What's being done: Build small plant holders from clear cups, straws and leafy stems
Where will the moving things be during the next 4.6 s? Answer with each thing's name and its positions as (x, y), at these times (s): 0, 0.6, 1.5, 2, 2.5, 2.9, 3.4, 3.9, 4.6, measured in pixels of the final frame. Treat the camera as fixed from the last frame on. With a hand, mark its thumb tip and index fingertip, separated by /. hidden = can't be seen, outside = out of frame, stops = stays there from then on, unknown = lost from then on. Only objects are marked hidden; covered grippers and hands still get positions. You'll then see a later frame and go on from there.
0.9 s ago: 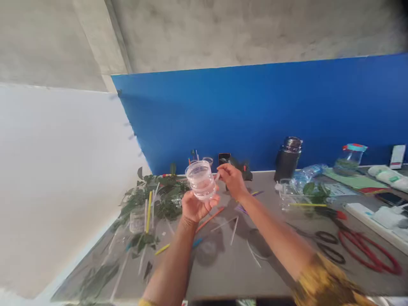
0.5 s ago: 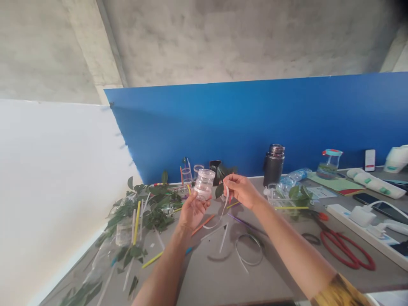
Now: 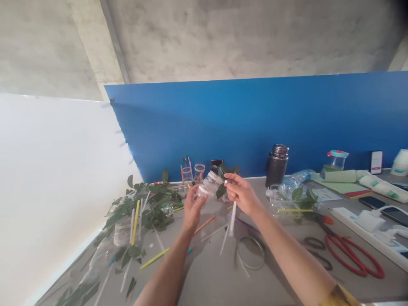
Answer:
white tape strip: (233, 212) (236, 211) (221, 178) (221, 178) (227, 180) (218, 177) (218, 175) (220, 176) (220, 182)
left hand: (206, 194)/(202, 186) (212, 197)/(203, 186) (208, 193)/(205, 189) (202, 189)/(211, 192) (198, 188)/(204, 189) (199, 189)/(196, 189) (196, 187)/(201, 188) (199, 189)/(202, 189) (202, 189)/(204, 191)
right hand: (225, 184)/(225, 177) (223, 182)/(228, 178) (224, 181)/(224, 190) (224, 181)/(223, 188) (225, 180)/(228, 181) (226, 183)/(224, 193) (229, 184)/(226, 190) (228, 184)/(226, 189) (228, 189)/(225, 186)

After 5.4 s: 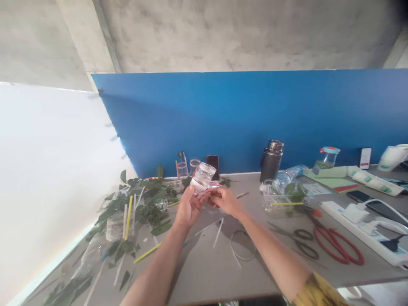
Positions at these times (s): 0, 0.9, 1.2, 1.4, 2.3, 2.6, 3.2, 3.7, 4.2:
clear plastic cup: (203, 178) (207, 178) (204, 177) (204, 179) (211, 183) (211, 182) (209, 191) (208, 198) (208, 195)
white tape strip: (212, 184) (215, 182) (213, 183) (215, 178) (218, 174) (218, 173) (210, 186) (208, 192) (211, 188)
left hand: (194, 184)/(201, 182) (197, 186)/(204, 181) (196, 186)/(200, 182) (202, 189)/(192, 182) (209, 193)/(202, 187) (209, 193)/(201, 188) (204, 191)/(203, 182) (203, 189)/(208, 188) (213, 197)/(204, 179)
right hand: (211, 199)/(206, 197) (211, 200)/(205, 197) (214, 194)/(211, 197) (220, 182)/(219, 186) (223, 176)/(225, 183) (224, 175)/(226, 178) (212, 191)/(215, 195) (212, 194)/(212, 199) (214, 193)/(208, 189)

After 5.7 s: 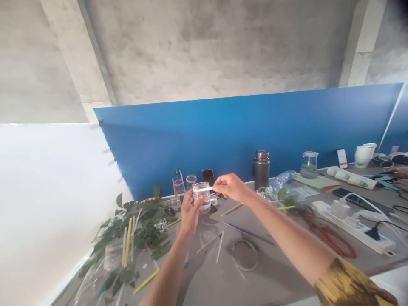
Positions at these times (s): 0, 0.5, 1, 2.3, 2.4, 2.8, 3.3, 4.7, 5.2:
clear plastic cup: (202, 196) (206, 202) (208, 203) (216, 202) (217, 202) (218, 202) (216, 202) (214, 199) (211, 198)
white tape strip: (206, 190) (207, 189) (207, 191) (217, 192) (218, 192) (220, 192) (219, 191) (218, 188) (215, 188)
left hand: (203, 195)/(199, 188) (198, 198)/(208, 193) (201, 195)/(212, 196) (215, 203)/(219, 203) (214, 202)/(219, 204) (209, 199)/(220, 203) (207, 198)/(214, 198) (219, 210)/(209, 196) (218, 207)/(205, 197)
right hand: (213, 189)/(216, 192) (211, 188)/(218, 191) (209, 194)/(213, 193) (223, 192)/(220, 194) (222, 193)/(222, 196) (228, 186)/(222, 191) (225, 192)/(226, 195) (224, 195)/(222, 195) (225, 193)/(222, 193)

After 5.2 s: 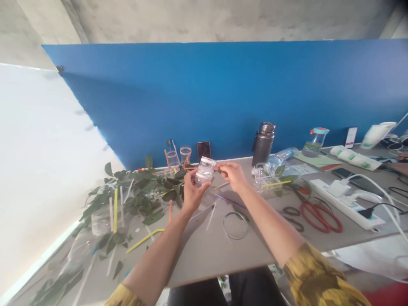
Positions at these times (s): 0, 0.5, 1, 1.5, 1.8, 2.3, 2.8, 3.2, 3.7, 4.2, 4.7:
clear plastic cup: (205, 172) (205, 171) (204, 168) (218, 182) (215, 178) (211, 174) (210, 172) (212, 173) (214, 172) (218, 173) (210, 171)
white tape strip: (209, 162) (211, 161) (215, 160) (222, 160) (209, 150) (226, 164) (240, 173) hidden hidden hidden hidden
left hand: (211, 181)/(198, 171) (211, 181)/(198, 170) (198, 173)/(201, 171) (203, 178)/(215, 186) (202, 177)/(213, 185) (200, 176)/(208, 176) (199, 175)/(204, 173) (208, 182)/(202, 169) (213, 186)/(205, 169) (215, 185)/(207, 172) (214, 183)/(201, 172)
right hand: (220, 168)/(217, 167) (216, 167)/(217, 169) (223, 165)/(223, 167) (216, 150)/(217, 151) (202, 142)/(204, 144) (246, 160)/(246, 161) (244, 157)/(241, 157) (240, 151)/(240, 157) (224, 168)/(225, 170) (231, 173)/(227, 163) (216, 182)/(215, 186)

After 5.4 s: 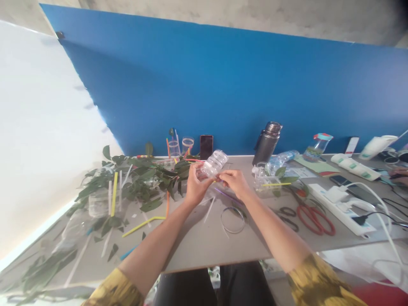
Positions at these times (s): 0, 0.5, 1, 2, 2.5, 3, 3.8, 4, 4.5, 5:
clear plastic cup: (214, 165) (215, 168) (214, 165) (224, 178) (214, 165) (210, 161) (212, 165) (209, 166) (206, 172) (207, 165)
white tape strip: (210, 170) (210, 172) (211, 171) (217, 153) (253, 158) hidden hidden hidden hidden hidden
purple straw: (228, 196) (228, 196) (228, 196) (228, 196) (228, 196) (228, 196) (222, 171) (213, 163) (207, 170) (209, 158)
left hand: (216, 178)/(204, 166) (214, 179)/(209, 169) (216, 178)/(205, 167) (215, 180)/(213, 176) (204, 171)/(210, 171) (200, 169)/(207, 167) (204, 171)/(204, 167) (205, 170)/(204, 166) (205, 171)/(204, 171) (203, 170)/(201, 168)
right hand: (219, 177)/(216, 179) (217, 177)/(214, 180) (219, 178)/(216, 180) (214, 148)/(212, 149) (243, 144)/(241, 145) (230, 167)/(235, 172) (226, 173)/(223, 174) (219, 159)/(215, 165) (217, 165)/(215, 173) (219, 152)/(218, 139)

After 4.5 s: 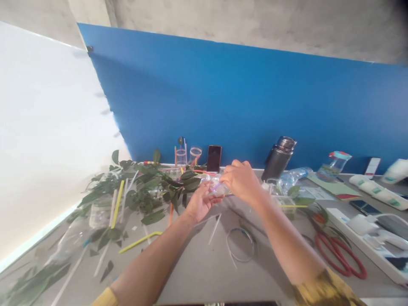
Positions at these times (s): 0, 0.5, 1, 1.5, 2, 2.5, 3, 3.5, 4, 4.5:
clear plastic cup: (214, 185) (216, 177) (213, 176) (213, 176) (211, 176) (210, 177) (210, 174) (211, 174) (211, 176) (215, 173)
purple straw: (217, 184) (220, 171) (225, 168) (223, 171) (223, 171) (221, 172) (221, 172) (222, 172) (225, 173) (222, 170)
left hand: (213, 184)/(213, 183) (211, 183)/(209, 180) (214, 183)/(208, 179) (211, 181)/(206, 172) (213, 182)/(206, 175) (214, 182)/(207, 175) (213, 182)/(205, 174) (213, 181)/(205, 173) (215, 184)/(207, 173) (213, 183)/(209, 173)
right hand: (226, 179)/(224, 187) (229, 165)/(229, 151) (216, 175)/(221, 176) (216, 174)/(221, 174) (214, 176)/(219, 176) (216, 173)/(218, 177) (224, 165)/(217, 171) (220, 170)/(217, 173) (214, 178)/(217, 173) (221, 170)/(223, 173)

